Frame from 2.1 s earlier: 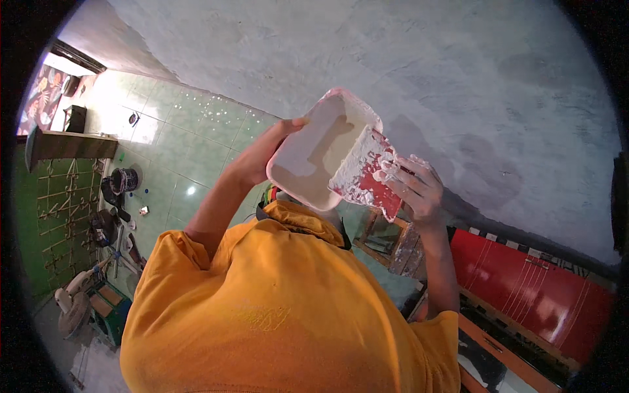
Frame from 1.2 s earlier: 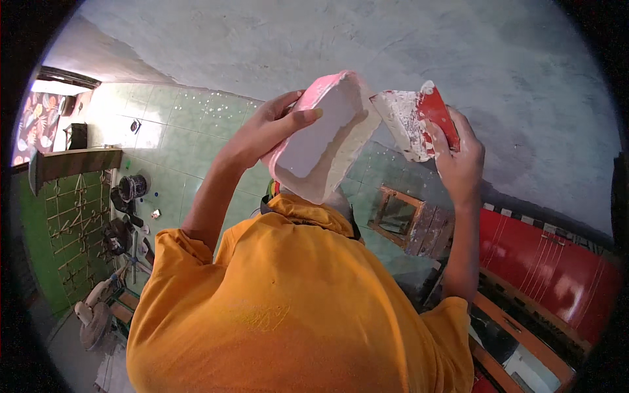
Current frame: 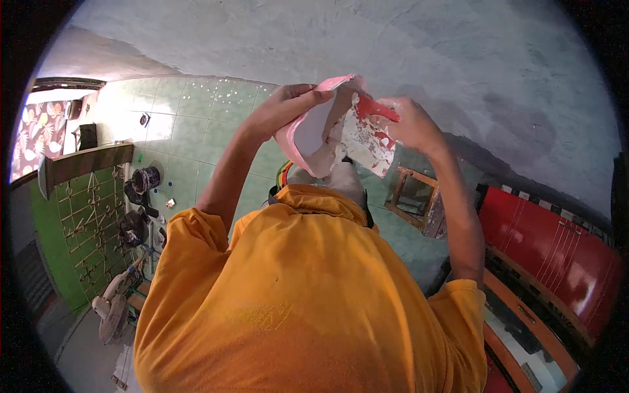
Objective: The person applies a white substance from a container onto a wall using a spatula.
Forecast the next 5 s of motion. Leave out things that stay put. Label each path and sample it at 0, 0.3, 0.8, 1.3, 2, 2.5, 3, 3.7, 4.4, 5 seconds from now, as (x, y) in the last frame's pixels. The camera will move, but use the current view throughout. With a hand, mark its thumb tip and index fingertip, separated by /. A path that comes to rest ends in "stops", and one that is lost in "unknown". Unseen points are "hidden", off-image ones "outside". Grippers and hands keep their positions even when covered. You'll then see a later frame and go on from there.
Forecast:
pink plastic tub: (316, 128) (316, 123) (316, 116) (327, 117) (322, 106) (318, 105) (318, 102) (320, 100) (321, 101) (330, 108)
red putty spatula: (370, 134) (346, 150) (361, 112) (347, 108) (327, 102) (323, 96) (325, 99) (332, 86) (336, 95) (332, 99)
left hand: (328, 91)/(325, 94) (318, 90)/(323, 97) (296, 106)/(302, 95) (301, 121)/(300, 96) (298, 116)/(300, 93) (296, 115)/(297, 93) (296, 113)/(297, 91) (298, 111)/(298, 91) (295, 107)/(298, 93) (306, 112)/(314, 97)
right hand: (376, 118)/(371, 108) (349, 134)/(349, 127) (367, 112)/(377, 102) (356, 119)/(362, 94) (338, 113)/(344, 93) (334, 104)/(341, 83) (333, 107)/(341, 92) (340, 92)/(351, 85) (344, 111)/(352, 96) (336, 103)/(347, 89)

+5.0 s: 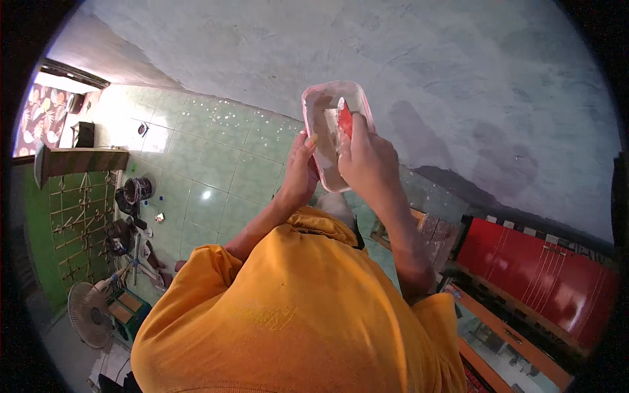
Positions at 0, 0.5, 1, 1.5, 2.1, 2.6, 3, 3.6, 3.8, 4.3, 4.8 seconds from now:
pink plastic tub: (333, 135) (333, 136) (342, 143) (344, 149) (340, 142) (336, 138) (334, 136) (332, 134) (333, 135) (338, 144) (345, 146)
red putty spatula: (340, 126) (342, 123) (352, 133) (368, 137) (363, 124) (353, 123) (349, 118) (345, 120) (345, 123) (348, 142) (353, 128)
left hand: (312, 136)/(320, 124) (316, 141)/(318, 126) (329, 149)/(332, 131) (331, 148)/(334, 132) (323, 143)/(323, 126) (319, 138)/(324, 124) (319, 136)/(324, 121) (317, 139)/(319, 124) (318, 138)/(320, 125) (321, 145)/(325, 134) (329, 146)/(332, 132)
right hand: (343, 129)/(353, 118) (348, 135)/(357, 123) (356, 142)/(365, 128) (367, 149)/(377, 138) (367, 142)/(375, 128) (355, 130)/(367, 125) (352, 127)/(363, 119) (353, 133)/(361, 121) (349, 133)/(358, 120) (351, 147)/(361, 133) (364, 138)/(374, 126)

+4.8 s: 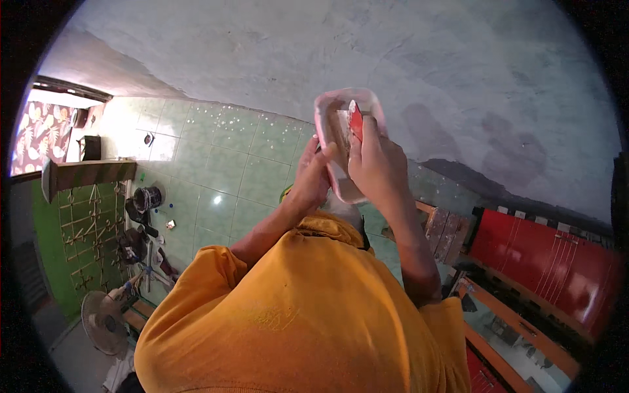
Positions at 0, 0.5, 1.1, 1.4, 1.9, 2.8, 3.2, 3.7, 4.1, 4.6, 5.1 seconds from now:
pink plastic tub: (345, 143) (338, 135) (347, 128) (364, 126) (404, 136) (434, 168) (425, 180) (421, 177) (419, 172) (417, 187) (399, 172)
red putty spatula: (350, 125) (351, 117) (393, 114) (424, 122) (457, 143) (461, 170) (453, 181) (461, 177) (450, 187) (481, 149) (446, 159)
left hand: (328, 144)/(332, 130) (324, 137)/(326, 123) (323, 124)/(327, 113) (337, 119)/(336, 104) (382, 128)/(386, 118) (408, 149)/(414, 142) (400, 167)/(405, 160) (396, 165)/(402, 159) (387, 165)/(395, 148) (407, 168)/(397, 158) (403, 143)/(387, 146)
right hand: (362, 133)/(372, 121) (356, 127)/(364, 113) (402, 110)/(414, 109) (432, 116)/(428, 112) (461, 129)/(453, 131) (456, 179)/(467, 166) (449, 186)/(455, 175) (461, 192)/(457, 175) (440, 187)/(442, 170) (496, 146)/(497, 129) (454, 148)/(448, 133)

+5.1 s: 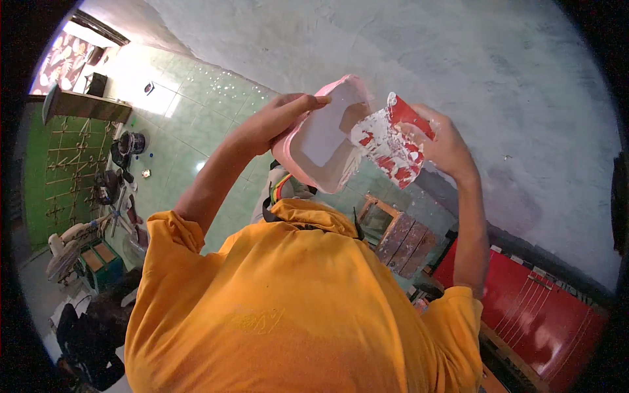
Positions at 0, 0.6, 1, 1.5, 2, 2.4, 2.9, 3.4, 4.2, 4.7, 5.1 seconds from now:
pink plastic tub: (324, 136) (328, 135) (333, 131) (310, 107) (305, 94) (299, 94) (283, 86) (275, 82) (282, 82) (299, 69) (347, 86)
red putty spatula: (392, 139) (416, 125) (384, 121) (400, 124) (382, 122) (323, 75) (283, 62) (281, 57) (317, 75) (393, 94) hidden
left hand: (324, 99)/(323, 110) (304, 113)/(314, 115) (306, 116)/(315, 103) (270, 92)/(302, 88) (270, 89)/(292, 78) (277, 85)/(285, 72) (265, 79)/(275, 67) (252, 75)/(266, 64) (254, 75)/(269, 66) (273, 66)/(284, 51) (312, 69)/(330, 71)
right hand: (402, 126)/(401, 112) (445, 125)/(449, 111) (404, 120)/(414, 99) (422, 112)/(420, 108) (410, 115)/(410, 111) (323, 82)/(338, 67) (291, 65)/(307, 44) (286, 58)/(300, 40) (326, 70)/(350, 61) (406, 92)/(405, 99) unknown

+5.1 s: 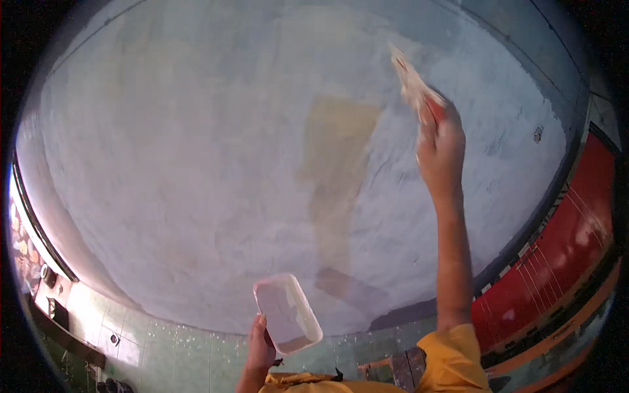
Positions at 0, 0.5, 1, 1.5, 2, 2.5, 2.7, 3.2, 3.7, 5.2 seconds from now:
pink plastic tub: (287, 313) (298, 313) (303, 327) (290, 331) (294, 335) (294, 351) (290, 350) (300, 359) stops
red putty spatula: (418, 88) (369, 136) (343, 155) (346, 221) (338, 314) (329, 345) (349, 341) (338, 347) (349, 362) (310, 345)
left hand: (262, 315)/(272, 310) (276, 318)/(283, 312) (284, 335)/(288, 326) (269, 336)/(273, 326) (270, 335)/(273, 322) (264, 349)/(279, 340) (258, 349)/(271, 338) (276, 357)/(278, 342) (277, 360)/(282, 349) (286, 358)/(278, 344)
right hand: (419, 108)/(423, 88) (390, 153)/(384, 133) (366, 165)/(361, 154) (363, 225)/(355, 213) (346, 307)/(341, 307) (335, 350)/(329, 341) (346, 342)/(343, 334) (342, 340)/(330, 337) (340, 360)/(341, 353) (315, 350)/(316, 339)

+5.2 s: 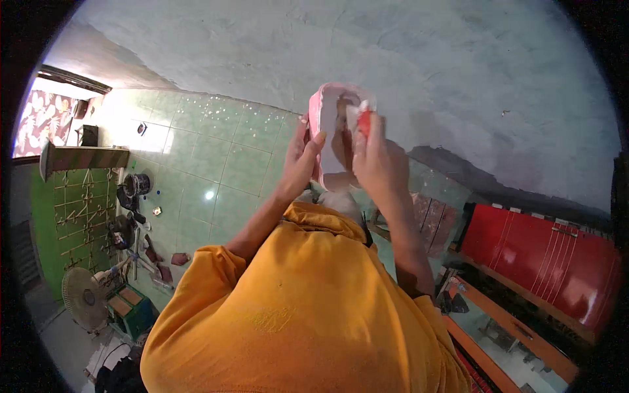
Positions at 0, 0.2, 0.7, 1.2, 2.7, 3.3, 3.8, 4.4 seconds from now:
pink plastic tub: (338, 136) (335, 134) (334, 129) (335, 123) (393, 109) (409, 109) (406, 103) (374, 84)
red putty spatula: (359, 123) (356, 123) (351, 114) (350, 104) (433, 96) (433, 101) (456, 93) hidden
left hand: (319, 131)/(315, 112) (312, 132)/(309, 111) (310, 129)/(308, 108) (316, 127)/(312, 103) (374, 109)/(364, 90) (398, 109)/(389, 93) (385, 100)/(378, 84) (345, 78)/(340, 67)
right hand: (362, 132)/(370, 118) (363, 130)/(372, 106) (360, 120)/(363, 97) (357, 111)/(359, 90) (435, 102)/(439, 78) (434, 102)/(440, 80) (472, 86)/(465, 77) unknown

